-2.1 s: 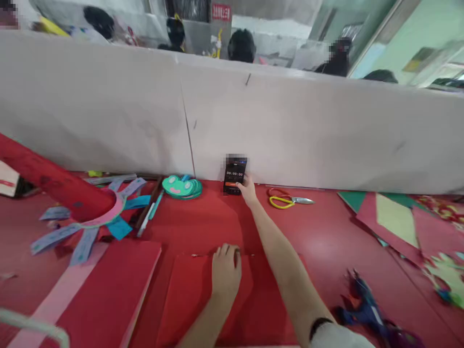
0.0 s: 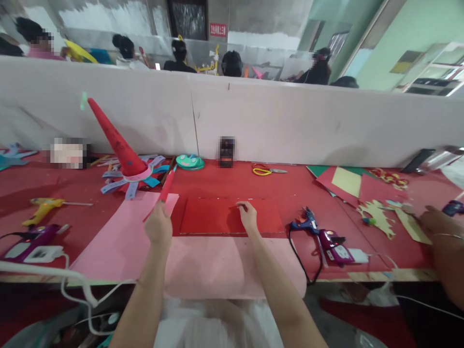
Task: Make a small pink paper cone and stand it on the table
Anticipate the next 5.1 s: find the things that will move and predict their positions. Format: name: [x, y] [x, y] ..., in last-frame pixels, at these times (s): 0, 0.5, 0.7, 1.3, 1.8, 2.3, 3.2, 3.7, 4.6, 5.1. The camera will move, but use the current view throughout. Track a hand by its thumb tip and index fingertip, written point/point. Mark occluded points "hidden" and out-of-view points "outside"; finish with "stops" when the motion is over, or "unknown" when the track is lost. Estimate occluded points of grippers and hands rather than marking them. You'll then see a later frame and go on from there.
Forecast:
red paper sheet with a center crease: [166, 189] [229, 198] [228, 198] [233, 190] [216, 199] [222, 212] [234, 189] [226, 189] [232, 200] [228, 197]
left hand: [163, 205]/[162, 202] [221, 208]/[230, 207] [218, 205]/[226, 204] [215, 199]/[206, 188] [197, 194]/[213, 193] [195, 198]/[207, 193] [207, 195]/[209, 196] [204, 194]/[207, 193] [209, 200]/[208, 194] [200, 201]/[205, 195]
right hand: [240, 205]/[237, 204] [251, 194]/[243, 201] [249, 196]/[245, 198] [252, 196]/[254, 201] [236, 210]/[234, 211] [246, 197]/[246, 207] [257, 195]/[256, 199] [250, 195]/[246, 193] [261, 197]/[262, 198] [249, 201]/[246, 190]

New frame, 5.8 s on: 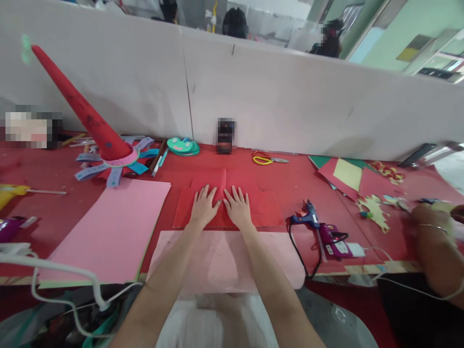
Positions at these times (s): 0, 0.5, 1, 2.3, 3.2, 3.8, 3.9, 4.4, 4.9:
pink paper sheet: [112, 229] [117, 225] [118, 227] [203, 192] [213, 193] [234, 187] [234, 186] [241, 183] [235, 187]
left hand: [218, 199]/[216, 188] [171, 195]/[168, 187] [168, 194]/[164, 188] [229, 210]/[229, 192] [230, 211]/[235, 198] [202, 202]/[211, 191] [201, 200]/[208, 187] [201, 203]/[200, 184] [215, 202]/[211, 190]

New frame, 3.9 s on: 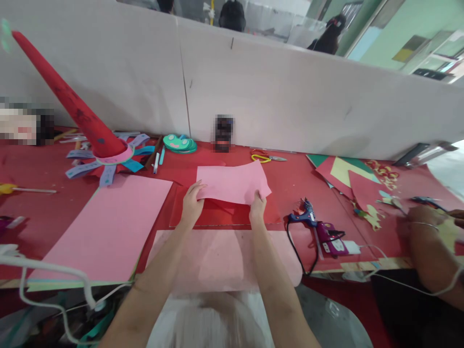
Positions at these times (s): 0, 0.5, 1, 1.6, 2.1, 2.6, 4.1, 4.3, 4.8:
pink paper sheet: [232, 184] [240, 181] [234, 185] [228, 183] [226, 181] [232, 148] [227, 155] [227, 148] [223, 145]
left hand: [199, 198]/[206, 185] [199, 201]/[197, 182] [213, 200]/[208, 188] [221, 202]/[215, 194] [198, 187]/[201, 187] [198, 145]/[197, 138] [205, 165]/[210, 148] [203, 169]/[217, 149] [201, 169]/[217, 151]

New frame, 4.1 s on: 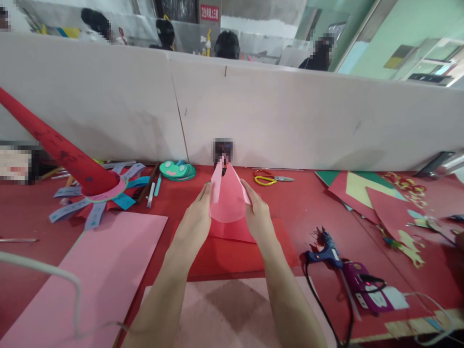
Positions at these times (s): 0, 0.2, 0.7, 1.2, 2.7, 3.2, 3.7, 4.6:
pink paper sheet: [228, 198] [227, 192] [223, 187] [224, 181] [234, 212] [224, 211] [228, 226] [228, 247]
left hand: [204, 203]/[209, 181] [201, 210]/[217, 183] [199, 210]/[217, 187] [198, 205]/[217, 174] [215, 227]/[224, 202] [229, 199]/[225, 207] [236, 215]/[241, 198] [236, 219]/[227, 222]
right hand: [247, 204]/[241, 180] [247, 208]/[239, 178] [245, 216]/[225, 188] [247, 214]/[224, 188] [260, 199]/[262, 205] [237, 207]/[239, 207] [244, 217]/[240, 223] [239, 216]/[242, 216]

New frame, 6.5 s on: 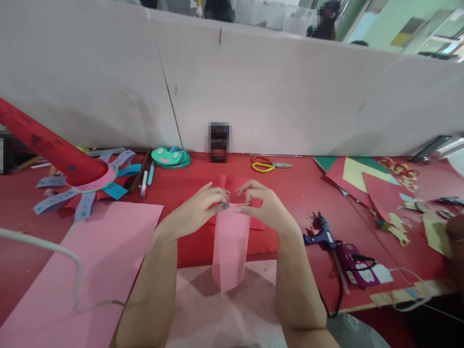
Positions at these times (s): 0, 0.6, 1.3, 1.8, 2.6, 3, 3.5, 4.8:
pink paper sheet: [231, 244] [233, 244] [236, 246] [239, 244] [225, 197] [240, 195] [225, 250] [227, 220]
left hand: [229, 205]/[226, 212] [231, 205]/[225, 210] [232, 209]/[225, 214] [237, 212]/[230, 212] [193, 167]/[187, 181] [174, 160]/[188, 174] [221, 190]/[227, 182] [219, 192]/[221, 165]
right hand: [234, 208]/[248, 210] [232, 209]/[242, 211] [232, 212]/[246, 212] [236, 208]/[246, 211] [242, 208]/[235, 185] [262, 183]/[260, 193] [257, 191]/[256, 195] [249, 190]/[253, 196]

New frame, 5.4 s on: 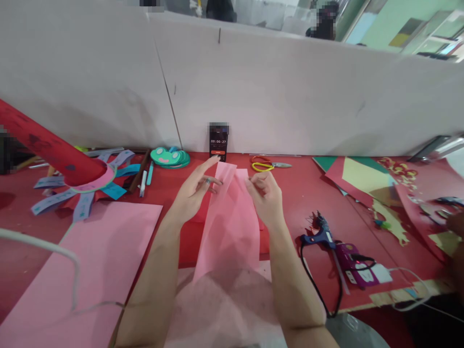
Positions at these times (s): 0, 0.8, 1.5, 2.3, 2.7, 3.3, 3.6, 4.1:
pink paper sheet: [229, 222] [229, 217] [218, 218] [254, 182] [249, 195] [239, 198] [237, 197] [233, 188]
left hand: [214, 180]/[217, 157] [182, 167]/[196, 177] [200, 171]/[196, 187] [235, 200]/[238, 164] [217, 208]/[229, 195] [226, 189]/[225, 192] [220, 188]/[217, 194] [200, 177]/[202, 184]
right hand: [247, 182]/[253, 185] [272, 170]/[279, 169] [250, 184]/[241, 178] [279, 183]/[268, 189] [270, 195]/[256, 193] [250, 188]/[238, 184] [254, 183]/[253, 160] [241, 192]/[218, 188]

